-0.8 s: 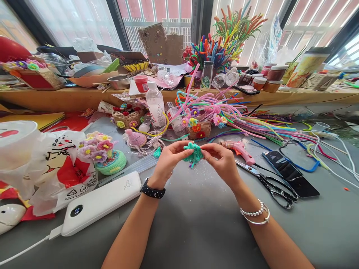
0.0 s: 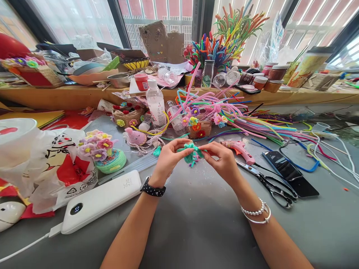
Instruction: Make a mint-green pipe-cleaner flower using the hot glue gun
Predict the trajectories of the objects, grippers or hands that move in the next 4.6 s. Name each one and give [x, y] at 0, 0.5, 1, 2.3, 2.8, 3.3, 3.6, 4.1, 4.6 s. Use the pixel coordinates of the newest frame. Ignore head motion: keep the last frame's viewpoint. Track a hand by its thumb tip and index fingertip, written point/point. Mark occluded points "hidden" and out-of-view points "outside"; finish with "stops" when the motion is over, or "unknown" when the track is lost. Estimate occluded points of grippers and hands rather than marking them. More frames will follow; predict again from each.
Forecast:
mint-green pipe-cleaner flower: [192, 153] [192, 151] [192, 152] [194, 153] [198, 156] [196, 149] stops
mint-green pipe-cleaner petal: [198, 150] [198, 149] [199, 151] [209, 143] [204, 148] [207, 143] stops
left hand: [195, 149]/[192, 142] [194, 146]/[192, 142] [195, 148]/[192, 144] [202, 159]/[197, 147] [205, 162]/[200, 155] [203, 154]/[201, 146] [200, 149]/[199, 146] [203, 151]/[201, 146] [204, 152]/[201, 145]
right hand: [202, 154]/[197, 150] [202, 151]/[200, 149] [201, 152]/[199, 152] [214, 142]/[212, 138] [206, 147]/[206, 144] [208, 147]/[208, 140] [206, 147]/[205, 144] stops

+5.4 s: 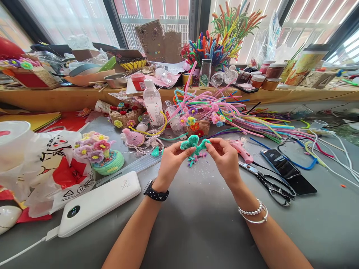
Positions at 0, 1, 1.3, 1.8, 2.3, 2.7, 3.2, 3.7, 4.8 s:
mint-green pipe-cleaner flower: [190, 143] [193, 145] [193, 145] [193, 144] [193, 144] [193, 143] [195, 161] [192, 186] [192, 186]
mint-green pipe-cleaner petal: [203, 145] [205, 143] [204, 143] [204, 143] [204, 143] [204, 143] [209, 140] [198, 152] [191, 152]
left hand: [197, 149]/[195, 144] [199, 150]/[200, 147] [198, 149]/[199, 147] [197, 148]/[198, 145] [198, 148]/[199, 145] [197, 148]/[198, 144] [199, 163]/[197, 156] [197, 178]/[197, 177] [192, 150]/[190, 147]
right hand: [207, 145]/[206, 144] [204, 146]/[204, 145] [205, 146]/[204, 145] [206, 146]/[204, 144] [206, 145]/[205, 144] [207, 144]/[206, 144] [214, 139]/[213, 139] [201, 150]/[200, 151] [230, 150]/[239, 150]

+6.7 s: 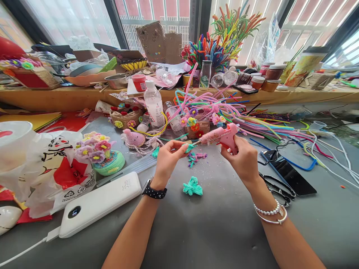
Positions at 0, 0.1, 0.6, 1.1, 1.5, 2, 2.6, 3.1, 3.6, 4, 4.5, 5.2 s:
pink hot glue gun: [223, 135] [223, 135] [224, 135] [225, 134] [225, 135] [225, 135] [225, 135] [230, 133] stops
right hand: [224, 146]/[227, 147] [224, 146]/[226, 146] [226, 146]/[227, 143] [228, 146]/[227, 142] [228, 145]/[227, 142] [228, 145]/[228, 142] [228, 144]/[228, 141] [225, 142]/[233, 142] [226, 143]/[232, 146] [226, 144]/[230, 145] [227, 144]/[230, 141] [229, 143]/[231, 141]

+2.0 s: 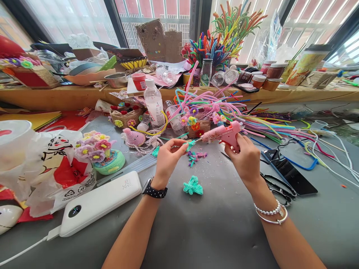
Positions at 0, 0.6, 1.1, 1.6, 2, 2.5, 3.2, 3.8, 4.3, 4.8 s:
pink hot glue gun: [225, 134] [226, 134] [231, 132] [230, 132] [228, 132] [228, 132] [229, 133] [230, 132] [233, 132] [233, 143]
right hand: [229, 144]/[229, 141] [228, 143]/[229, 140] [226, 141]/[234, 141] [227, 143]/[233, 146] [227, 143]/[231, 144] [228, 143]/[230, 140] [230, 142]/[232, 140] [231, 142]/[233, 139] [229, 140]/[235, 138] [232, 148]/[238, 149]

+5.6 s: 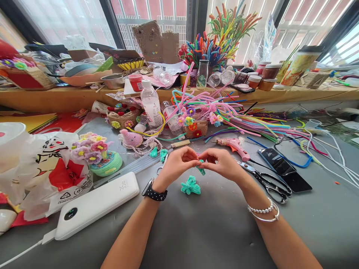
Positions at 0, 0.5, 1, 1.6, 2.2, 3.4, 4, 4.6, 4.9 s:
mint-green pipe-cleaner flower: [190, 186] [191, 187] [194, 179] [185, 149] [185, 142] [193, 145] stops
mint-green pipe-cleaner petal: [201, 166] [205, 154] [212, 146] [214, 141] [208, 144] [204, 150] stops
left hand: [203, 163]/[199, 159] [195, 189]/[196, 176] [197, 177]/[195, 173] [189, 145]/[186, 144] [189, 146]/[187, 141] [197, 150]/[194, 144] stops
right hand: [197, 166]/[197, 162] [207, 154]/[206, 153] [212, 146]/[214, 145] [218, 141]/[217, 137] [212, 146]/[214, 144] [205, 149]/[206, 148] [205, 150]/[206, 149] stops

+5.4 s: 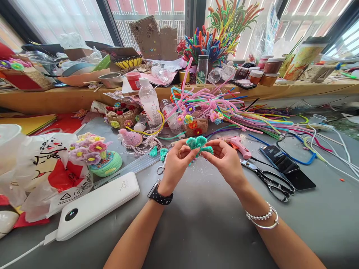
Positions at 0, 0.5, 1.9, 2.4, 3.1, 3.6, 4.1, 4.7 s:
mint-green pipe-cleaner flower: [196, 143] [197, 144] [198, 145] [197, 145] [196, 144] [197, 145] [196, 144] [202, 152]
mint-green pipe-cleaner petal: [207, 149] [207, 150] [205, 150] [205, 150] [204, 150] [204, 150] [205, 147] [208, 160]
left hand: [200, 150]/[196, 144] [200, 150]/[196, 145] [199, 151]/[195, 147] [199, 150]/[195, 148] [198, 149]/[195, 146] [199, 150]/[195, 147] [193, 144]/[193, 146] [200, 154]/[197, 149]
right hand: [202, 153]/[206, 147] [202, 153]/[206, 147] [208, 147]/[206, 149] stops

